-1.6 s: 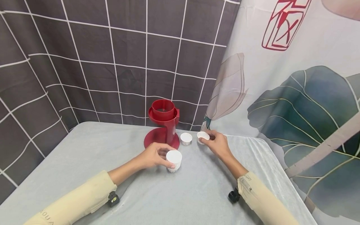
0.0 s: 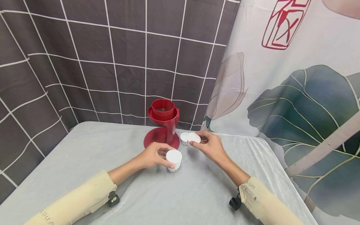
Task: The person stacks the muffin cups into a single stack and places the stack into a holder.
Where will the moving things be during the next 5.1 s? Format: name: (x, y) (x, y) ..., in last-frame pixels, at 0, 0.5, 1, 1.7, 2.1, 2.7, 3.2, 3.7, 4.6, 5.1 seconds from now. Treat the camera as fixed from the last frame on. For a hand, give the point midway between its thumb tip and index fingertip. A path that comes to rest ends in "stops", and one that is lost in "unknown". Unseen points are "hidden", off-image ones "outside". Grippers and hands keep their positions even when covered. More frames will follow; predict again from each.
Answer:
white paper muffin cup: (193, 139) (188, 141) (181, 145) (176, 150) (175, 154) (174, 156) (174, 156) (174, 156) (174, 156) hidden
right hand: (195, 139) (189, 141) (182, 146) (177, 150) (175, 154) (175, 158) (176, 159) (177, 159) (176, 156) (184, 144)

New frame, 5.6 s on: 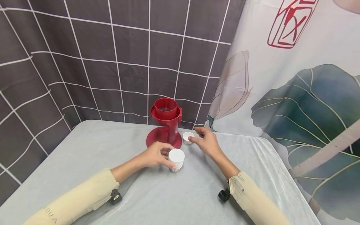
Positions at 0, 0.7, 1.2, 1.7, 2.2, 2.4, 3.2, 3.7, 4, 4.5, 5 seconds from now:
white paper muffin cup: (188, 137) (188, 138) (188, 139) (187, 140) (185, 143) (181, 147) (176, 156) stops
right hand: (194, 134) (190, 138) (190, 139) (189, 139) (187, 142) (183, 147) (177, 157) stops

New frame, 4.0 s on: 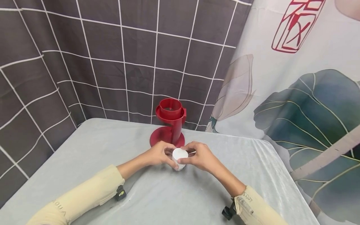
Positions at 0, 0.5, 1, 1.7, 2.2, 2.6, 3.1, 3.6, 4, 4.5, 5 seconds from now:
stack of white muffin cups: (179, 164) (179, 164) (179, 164) (180, 163) (180, 159) (179, 158) (178, 152) (176, 146) (176, 136) (176, 127) (175, 114)
left hand: (182, 161) (182, 161) (182, 161) (183, 161) (182, 160) (181, 158) (178, 151) (176, 145) (176, 134) (176, 124) (174, 108)
right hand: (182, 157) (182, 157) (183, 158) (183, 157) (183, 158) (184, 157) (182, 151) (181, 144) (182, 134) (181, 124) (180, 109)

